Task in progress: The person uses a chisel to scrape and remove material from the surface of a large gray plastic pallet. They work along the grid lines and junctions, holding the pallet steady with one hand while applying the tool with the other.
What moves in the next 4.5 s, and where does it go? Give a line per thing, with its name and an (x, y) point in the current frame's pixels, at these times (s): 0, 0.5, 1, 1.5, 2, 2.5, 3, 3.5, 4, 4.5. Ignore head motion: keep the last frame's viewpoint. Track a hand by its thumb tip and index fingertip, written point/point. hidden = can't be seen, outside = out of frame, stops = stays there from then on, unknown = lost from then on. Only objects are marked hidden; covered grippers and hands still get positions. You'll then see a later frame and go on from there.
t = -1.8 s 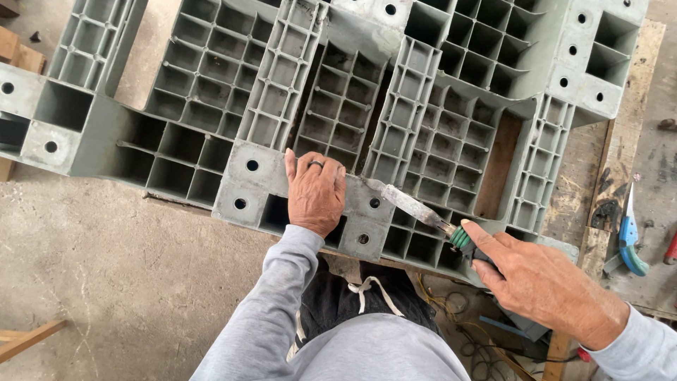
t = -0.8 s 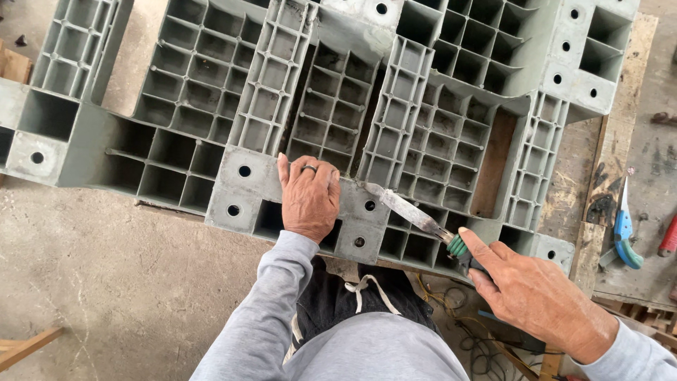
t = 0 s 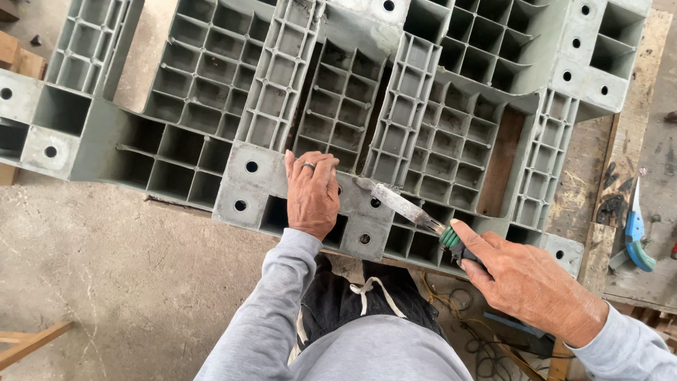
chisel-tipped tool with green and black handle: (439, 230) (439, 226) (452, 230) (453, 230) (461, 235) (456, 239) (452, 238) (461, 242) (471, 238) (474, 232)
left hand: (333, 171)/(334, 163) (333, 173)/(335, 163) (332, 174)/(334, 165) (333, 173)/(334, 165) (332, 173)/(333, 165) (331, 175)/(333, 165) (332, 174)/(332, 165) (342, 176)/(336, 168) (392, 234)/(371, 216) (388, 222)/(367, 208)
right hand: (460, 270)/(454, 217) (464, 272)/(458, 221) (472, 272)/(468, 216) (476, 273)/(471, 218) (482, 274)/(477, 222) (477, 275)/(472, 227) (471, 280)/(468, 225) (479, 282)/(478, 228) (496, 275)/(482, 223) (503, 265)/(482, 216)

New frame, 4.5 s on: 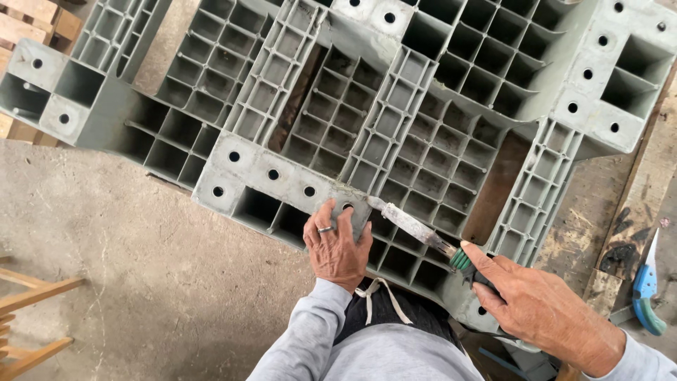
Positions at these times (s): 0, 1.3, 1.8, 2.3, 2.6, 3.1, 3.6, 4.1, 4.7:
chisel-tipped tool with green and black handle: (451, 252) (451, 245) (427, 270) (416, 282) (405, 284) (393, 287) (400, 276) (408, 272) (414, 261)
left hand: (368, 226)/(348, 209) (359, 224)/(340, 207) (341, 218)/(337, 201) (342, 200)/(331, 179) (341, 200)/(333, 178) (344, 198)/(335, 177) (343, 201)/(334, 180) (344, 200)/(333, 183) (342, 202)/(332, 187)
right hand: (473, 292)/(463, 236) (476, 280)/(464, 232) (459, 291)/(428, 274) (437, 307)/(405, 294) (422, 310)/(397, 295) (405, 317)/(386, 295) (411, 306)/(394, 281) (422, 297)/(402, 277) (430, 284)/(409, 265)

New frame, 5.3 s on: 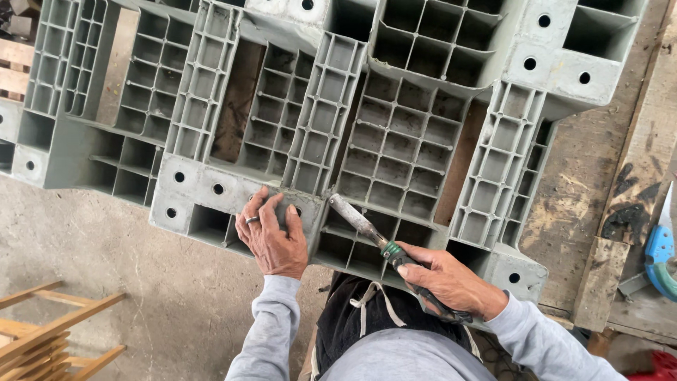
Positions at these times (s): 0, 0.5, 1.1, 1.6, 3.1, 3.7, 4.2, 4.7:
chisel-tipped tool with green and black handle: (387, 248) (392, 250) (387, 258) (387, 266) (393, 237) (380, 265) (365, 276) (349, 287)
left hand: (293, 209)/(279, 197) (293, 208)/(281, 198) (294, 209)/(280, 198) (293, 206)/(280, 195) (298, 209)/(282, 198) (295, 209)/(280, 198) (288, 208)/(280, 199) (290, 152)/(278, 141)
right hand: (404, 271)/(390, 248) (412, 268)/(395, 253) (404, 280)/(388, 259) (408, 287)/(387, 272) (410, 258)/(398, 242) (410, 279)/(407, 316) (391, 295)/(380, 341) (361, 318)/(350, 313)

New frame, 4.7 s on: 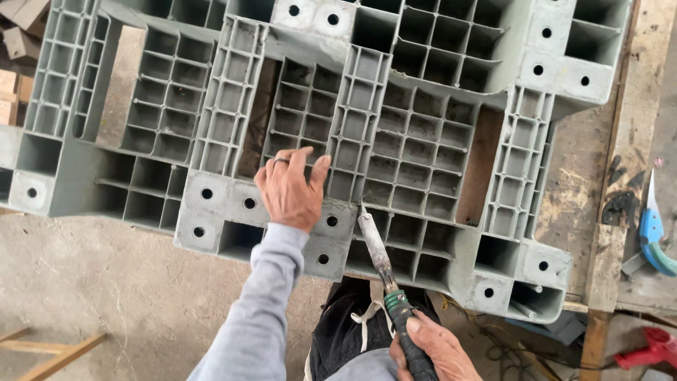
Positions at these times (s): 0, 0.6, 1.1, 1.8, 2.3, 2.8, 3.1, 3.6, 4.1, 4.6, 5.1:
chisel-tipped tool with green and black handle: (392, 291) (383, 298) (373, 296) (380, 291) (407, 282) (412, 277) (413, 278) (398, 284) (372, 289) (372, 295) (379, 299)
left hand: (326, 161)/(308, 152) (328, 148)/(321, 152) (324, 145)/(312, 164) (331, 136)/(312, 158) stops
right hand: (414, 319)/(395, 317) (396, 332)/(382, 304) (374, 336)/(375, 305) (375, 328)/(386, 291) (410, 321)/(422, 269) (421, 318)/(426, 262) (420, 321)/(428, 264) (400, 326)/(416, 274) (367, 329)/(388, 289) (370, 331)/(373, 297) (377, 333)/(379, 298)

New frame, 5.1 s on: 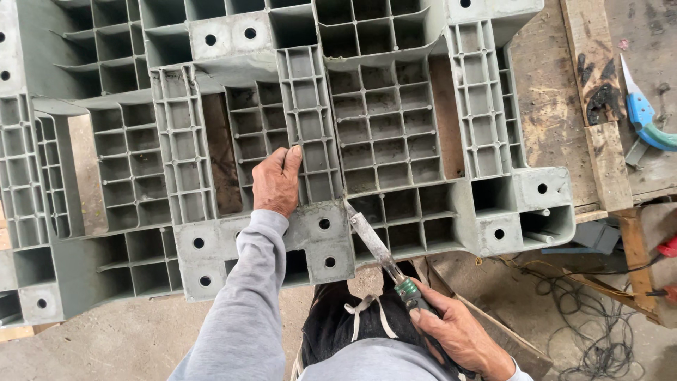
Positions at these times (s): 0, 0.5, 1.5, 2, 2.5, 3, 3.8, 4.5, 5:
chisel-tipped tool with green and black handle: (402, 282) (404, 282) (406, 273) (429, 281) (426, 238) (429, 249) (436, 235) (434, 243) (429, 260)
right hand: (411, 315)/(403, 281) (418, 312)/(405, 282) (423, 302)/(407, 276) (446, 314)/(440, 270) (453, 274)/(434, 220) (455, 281)/(434, 225) (463, 272)/(445, 218) (460, 274)/(439, 219) (451, 296)/(435, 239)

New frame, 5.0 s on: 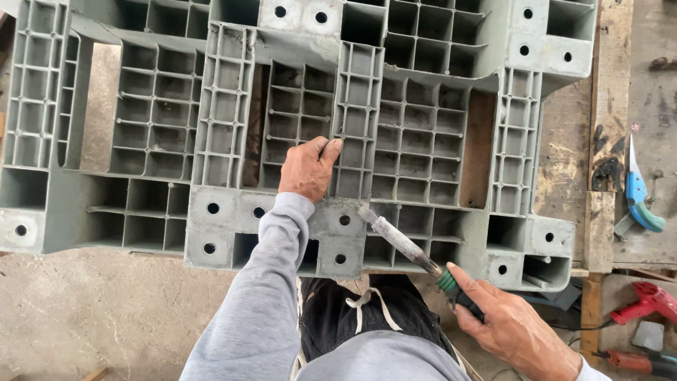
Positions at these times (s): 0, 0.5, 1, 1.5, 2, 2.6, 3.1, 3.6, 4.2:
chisel-tipped tool with green and black handle: (439, 274) (426, 273) (407, 285) (425, 277) (397, 287) (334, 251) (279, 220) (225, 184) (221, 174)
left hand: (340, 139)/(327, 162) (336, 140)/(324, 151) (347, 224)/(336, 209) (333, 229)/(328, 218) (323, 238)/(320, 234) (326, 298)/(335, 274) (295, 266)/(297, 249) (208, 222)/(198, 211) (185, 183)/(178, 187)
right hand: (454, 312)/(449, 255) (435, 307)/(440, 261) (410, 321)/(414, 288) (433, 315)/(439, 269) (404, 327)/(415, 277) (350, 298)/(356, 255) (316, 285)/(326, 239) (365, 230)/(387, 213) (371, 220)/(373, 216)

